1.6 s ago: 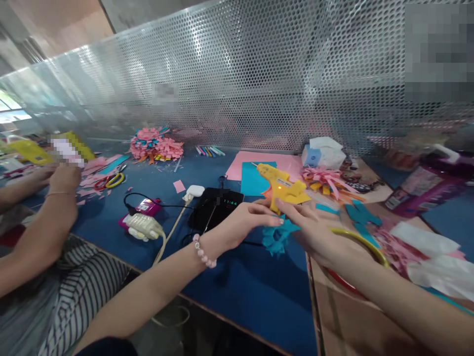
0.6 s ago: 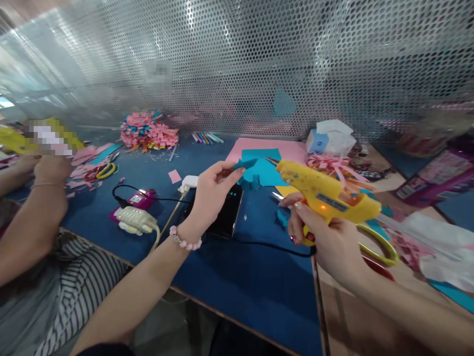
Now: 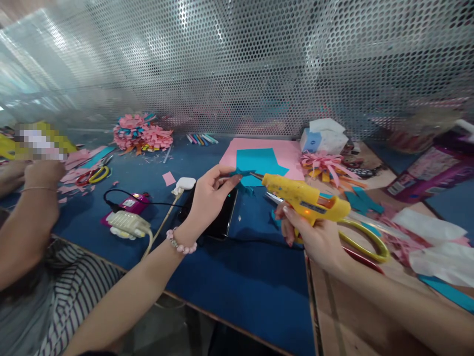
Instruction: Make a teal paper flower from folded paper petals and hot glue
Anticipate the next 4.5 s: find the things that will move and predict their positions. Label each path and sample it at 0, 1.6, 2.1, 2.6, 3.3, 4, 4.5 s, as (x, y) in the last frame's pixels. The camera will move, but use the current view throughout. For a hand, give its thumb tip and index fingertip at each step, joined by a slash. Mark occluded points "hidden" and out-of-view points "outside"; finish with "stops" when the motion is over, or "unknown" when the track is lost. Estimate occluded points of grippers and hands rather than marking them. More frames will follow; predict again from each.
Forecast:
yellow hot glue gun: (304, 200) (306, 205) (307, 210) (307, 212) (296, 200) hidden hidden
teal paper flower: (248, 181) (250, 186) (250, 187) (252, 182) (244, 174) (188, 144) (168, 140)
left hand: (241, 177)/(237, 173) (243, 183)/(243, 181) (243, 185)/(243, 181) (244, 185)/(244, 182) (239, 177)/(237, 174) (186, 145)/(193, 153) (168, 143)/(177, 154)
right hand: (283, 205)/(280, 217) (280, 211)/(290, 223) (278, 214)/(284, 221) (282, 215)/(293, 234) (278, 206)/(279, 213) (192, 152)/(198, 153) unknown

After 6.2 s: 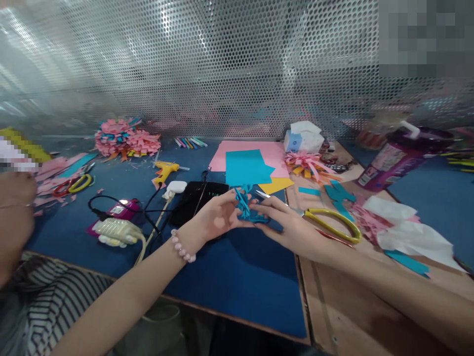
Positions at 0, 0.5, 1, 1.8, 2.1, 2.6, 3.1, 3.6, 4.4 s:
teal paper flower: (244, 203) (245, 202) (243, 200) (251, 203) (252, 200) (258, 203) stops
folded teal paper petal: (258, 217) (255, 217) (251, 214) (260, 197) (263, 196) (265, 197) (265, 199) stops
left hand: (243, 195)/(242, 194) (242, 194)/(238, 193) (241, 193)/(236, 192) (246, 195)/(239, 192) (248, 194)/(243, 192) (252, 201)/(248, 196) (255, 204)/(252, 200) stops
right hand: (260, 223)/(249, 211) (263, 225)/(256, 227) (257, 217)/(258, 217) (266, 204)/(265, 202) (272, 200)/(272, 197) (272, 201)/(281, 180) (271, 203)/(282, 183) (270, 203)/(280, 184) (262, 210)/(264, 195)

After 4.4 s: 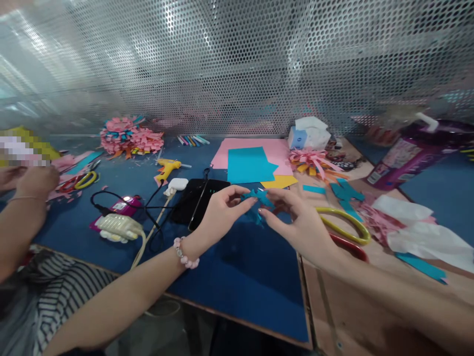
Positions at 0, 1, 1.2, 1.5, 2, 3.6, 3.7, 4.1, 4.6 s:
teal paper flower: (258, 203) (259, 207) (259, 208) (259, 210) (260, 215) (175, 169) hidden hidden hidden
left hand: (256, 199)/(251, 196) (257, 203)/(254, 200) (256, 204)/(253, 200) (257, 205)/(254, 201) (258, 210)/(257, 208) (171, 159)/(169, 163) unknown
right hand: (262, 208)/(264, 192) (266, 205)/(266, 213) (265, 206)/(264, 209) (264, 207)/(264, 203) (266, 209)/(266, 211) (277, 201)/(280, 210) (277, 202)/(282, 211) (276, 203)/(277, 210) (247, 187)/(244, 193)

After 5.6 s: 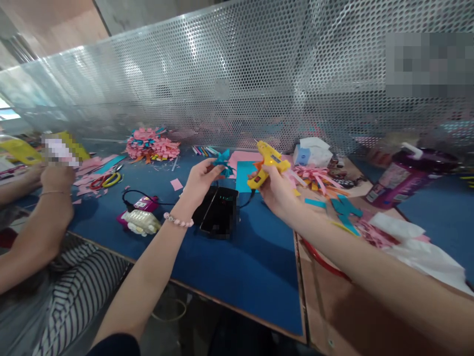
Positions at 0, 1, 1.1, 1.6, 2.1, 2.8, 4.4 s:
yellow hot glue gun: (271, 161) (287, 190) (288, 191) (290, 194) (291, 194) (285, 195) (184, 173)
teal paper flower: (223, 161) (236, 182) (236, 183) (239, 185) (240, 183) (241, 181) (197, 157)
left hand: (225, 167)/(225, 164) (234, 179)/(232, 175) (235, 179)/(233, 176) (236, 181)/(234, 178) (236, 181)/(234, 178) (237, 182)/(237, 179) (196, 158)/(194, 165)
right hand: (261, 166)/(260, 166) (270, 200)/(272, 208) (270, 201)/(273, 209) (273, 206)/(279, 212) (276, 207)/(281, 212) (275, 205)/(273, 206) unknown

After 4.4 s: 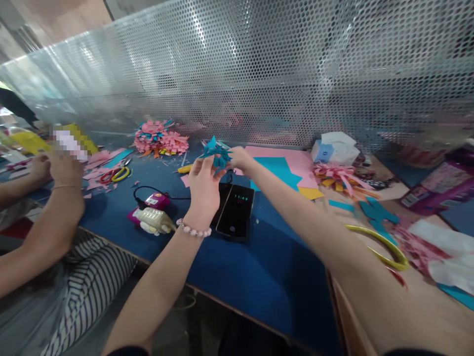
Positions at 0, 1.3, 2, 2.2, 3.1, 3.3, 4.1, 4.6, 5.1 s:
teal paper flower: (216, 153) (262, 176) (263, 176) (263, 176) (263, 178) (263, 179) (262, 180) (260, 193) (261, 194)
left hand: (214, 154)/(211, 162) (257, 176)/(254, 173) (259, 177)/(256, 174) (259, 177)/(257, 174) (262, 179)/(257, 178) (263, 180)/(259, 180) (263, 181)/(259, 179) (264, 186)/(263, 186) (262, 191)/(261, 189)

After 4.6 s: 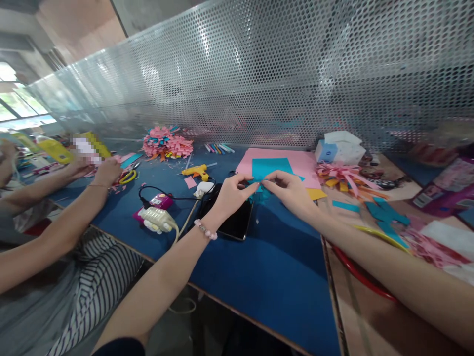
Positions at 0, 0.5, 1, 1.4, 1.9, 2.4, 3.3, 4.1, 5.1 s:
left hand: (262, 184)/(261, 184) (261, 189)/(260, 187) (264, 187)/(261, 186) (266, 192)/(264, 187) (262, 185)/(262, 184) (264, 185)/(264, 184) (260, 185)/(258, 185) (247, 181)/(258, 179) (256, 182)/(254, 179)
right hand: (263, 180)/(264, 184) (262, 186)/(265, 187) (267, 186)/(270, 190) (267, 186)/(270, 190) (266, 183)/(267, 187) (267, 183)/(267, 187) (271, 180)/(271, 181) (273, 180)/(269, 182) (275, 179)/(270, 181)

